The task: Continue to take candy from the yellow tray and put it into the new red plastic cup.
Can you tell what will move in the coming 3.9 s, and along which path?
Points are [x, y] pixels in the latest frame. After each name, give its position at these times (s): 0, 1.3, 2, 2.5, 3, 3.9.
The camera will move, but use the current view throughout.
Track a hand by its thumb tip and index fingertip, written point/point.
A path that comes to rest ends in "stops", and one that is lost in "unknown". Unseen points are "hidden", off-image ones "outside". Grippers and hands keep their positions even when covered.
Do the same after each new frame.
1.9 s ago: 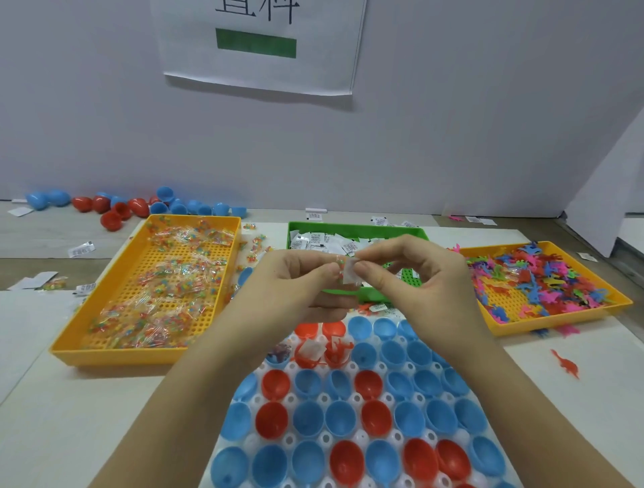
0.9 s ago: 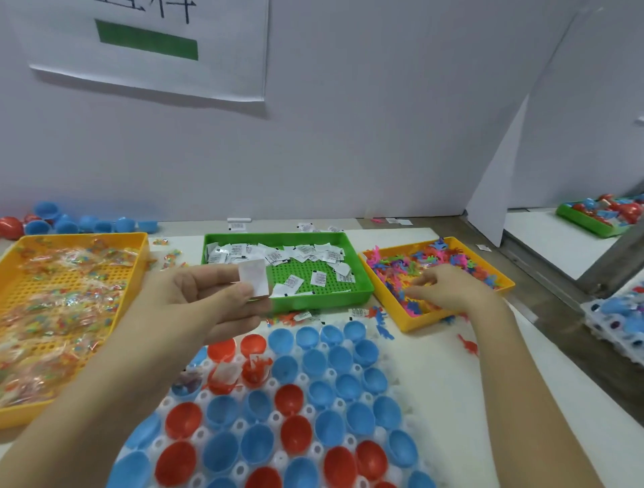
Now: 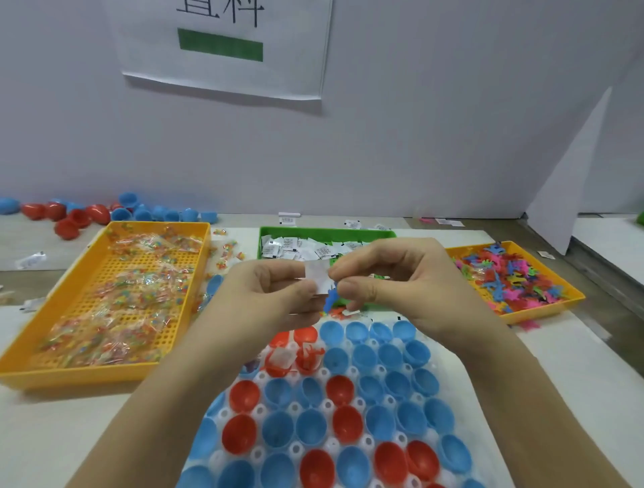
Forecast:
small white sachet: [318, 276] hidden [336, 359] stops
blue plastic toy figure: [331, 299] [327, 305] [331, 360] stops
clear candy packet: hidden hidden hidden hidden [215, 227] [264, 251]
left hand: [318, 283]/[333, 278] [336, 313]/[320, 228] [157, 292]/[134, 277] [150, 281]/[126, 294] [216, 231]/[223, 233] [262, 256]/[272, 253]
right hand: [341, 289]/[331, 276] [327, 304]/[323, 298] [333, 347]/[331, 348] [332, 358]/[326, 342] [333, 313]/[333, 302] [276, 257]/[276, 248]

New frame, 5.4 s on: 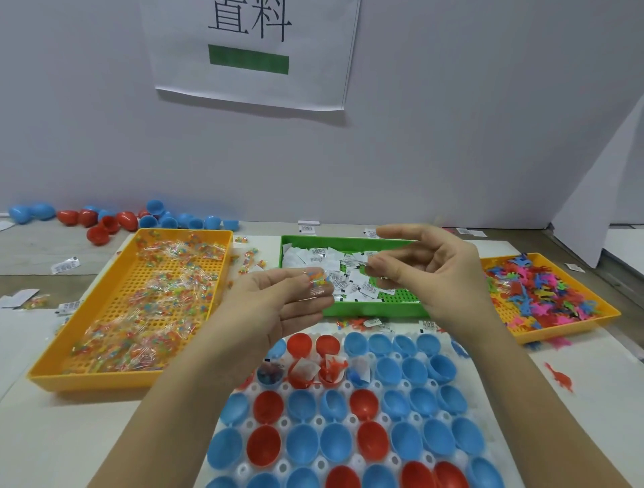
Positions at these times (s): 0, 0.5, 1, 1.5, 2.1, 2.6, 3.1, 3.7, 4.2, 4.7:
small white sachet: [370, 268] [333, 288] [325, 283] [308, 285] [325, 285] [336, 282] [344, 282] [350, 274] [395, 358] [388, 368]
blue plastic toy figure: hidden hidden hidden hidden hidden [343, 287] [344, 284] [350, 279] [397, 357] [389, 370]
left hand: [308, 279]/[322, 276] [332, 280]/[344, 280] [317, 285]/[331, 279] [297, 281]/[302, 272] [315, 289]/[332, 290] [331, 278]/[348, 276] [338, 284]/[353, 272] [338, 278]/[355, 264] [216, 246]/[221, 227] [187, 297]/[175, 279]
right hand: [373, 261]/[379, 230] [348, 293]/[340, 273] [523, 231]/[522, 223] [454, 280]/[455, 253] [495, 266]/[490, 267] [356, 288]/[350, 267] [353, 284]/[356, 268] [351, 287]/[354, 268] [403, 355]/[398, 348] [391, 366]/[385, 360]

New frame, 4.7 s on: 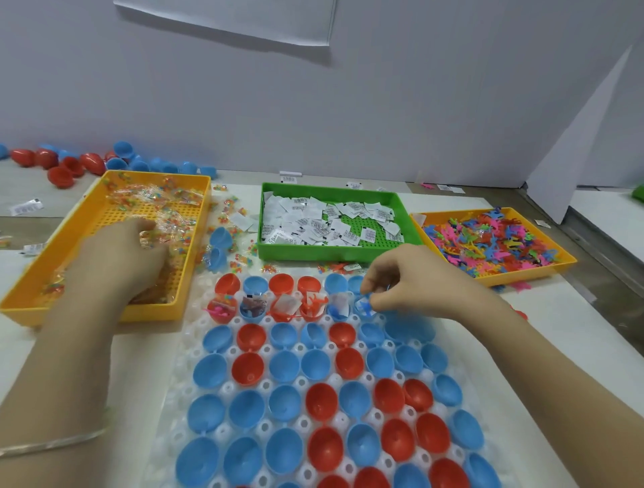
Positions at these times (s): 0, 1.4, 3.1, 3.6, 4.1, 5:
clear candy packet: hidden hidden hidden [248, 171] [276, 183] [300, 212]
small white sachet: hidden hidden hidden hidden [358, 221] [386, 211]
left hand: [165, 240]/[150, 224] [130, 218]/[127, 220] unknown
right hand: [368, 302]/[363, 297] [383, 245]/[381, 235] [317, 212]/[312, 198] [334, 218]/[326, 207] [364, 210]/[359, 205] [391, 204]/[399, 176]

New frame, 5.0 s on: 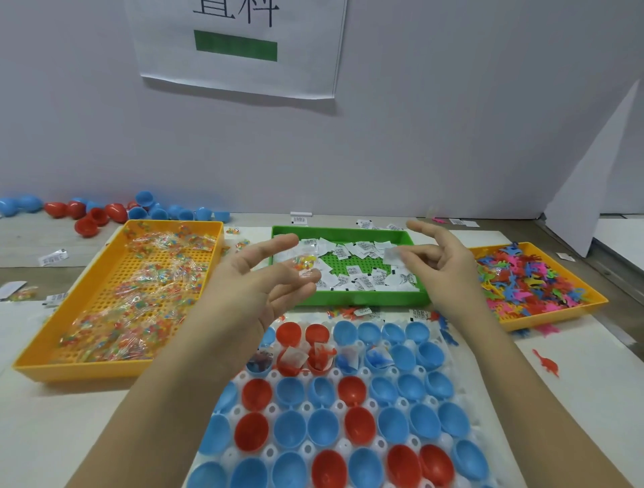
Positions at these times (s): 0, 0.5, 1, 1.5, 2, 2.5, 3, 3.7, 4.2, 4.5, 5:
small white sachet: [394, 256] [318, 268] [326, 267] [329, 268] [337, 264] [320, 258] [315, 253] [334, 262] [336, 254] [335, 258] [331, 258]
red plastic toy figure: hidden hidden hidden hidden hidden hidden hidden [357, 257] [348, 265] [345, 266] [339, 263]
left hand: [301, 275]/[301, 240] [319, 252]/[337, 259] [320, 264]/[331, 244] [330, 265]/[332, 242] [342, 275]/[344, 259] [314, 267]/[323, 259] [308, 261]/[315, 246] [335, 271]/[336, 249] [327, 274]/[334, 258] [330, 263]/[344, 253] [321, 256]/[339, 247]
right hand: [399, 248]/[405, 221] [344, 270]/[325, 251] [332, 268]/[344, 212] [336, 273]/[338, 260] [338, 272]/[338, 267] [465, 258]/[466, 249] [475, 274]/[477, 279] [369, 259]/[367, 249] [359, 266]/[355, 255] [357, 267]/[353, 256] [352, 260]/[347, 247]

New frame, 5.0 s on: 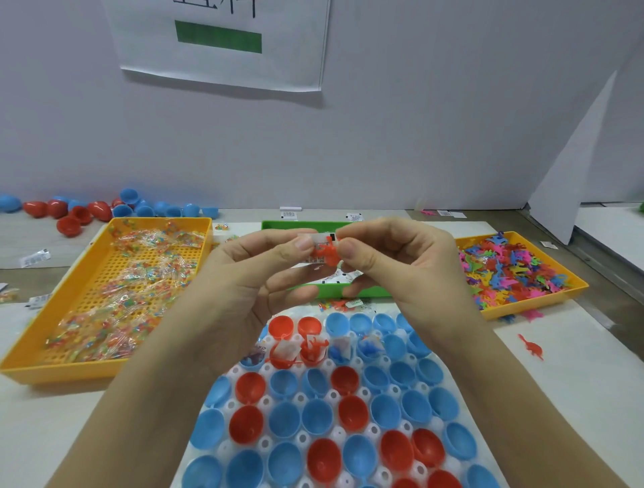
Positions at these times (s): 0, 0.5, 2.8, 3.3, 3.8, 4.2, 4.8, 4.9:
small white sachet: [321, 249] [319, 248] [394, 346] hidden hidden hidden hidden hidden
red plastic toy figure: [328, 253] [325, 250] hidden hidden [394, 348] stops
right hand: [342, 250]/[336, 237] [338, 244]/[326, 241] [383, 342]/[383, 336] [385, 352]/[386, 327] [410, 281]/[400, 257] [356, 245]/[340, 238] [277, 224]/[270, 221] [293, 264]/[291, 250]

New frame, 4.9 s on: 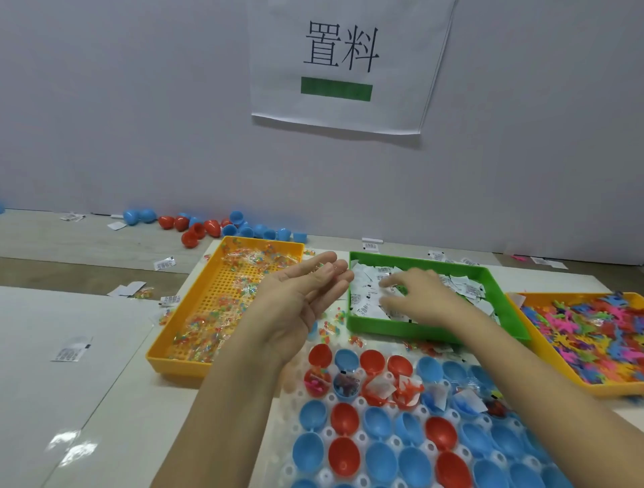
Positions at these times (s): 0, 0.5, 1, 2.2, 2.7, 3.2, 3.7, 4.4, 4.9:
clear candy packet: [332, 269] [339, 272] [407, 292] hidden hidden hidden hidden [450, 276] [455, 276]
small white sachet: hidden [411, 282] [465, 286] [449, 294] [440, 299] [433, 303] [442, 300] [442, 285] [440, 286]
pink plastic toy figure: hidden hidden hidden hidden hidden hidden [575, 325] [445, 290] [448, 290]
left hand: [335, 271]/[339, 261] [335, 267]/[342, 254] [397, 288]/[407, 278] [451, 297]/[450, 271] unknown
right hand: [380, 298]/[376, 283] [414, 274]/[413, 277] [478, 297]/[473, 264] [464, 292]/[452, 287] outside [560, 357]/[543, 343] [580, 320]/[567, 318] [468, 305]/[453, 294] [462, 305]/[456, 298]

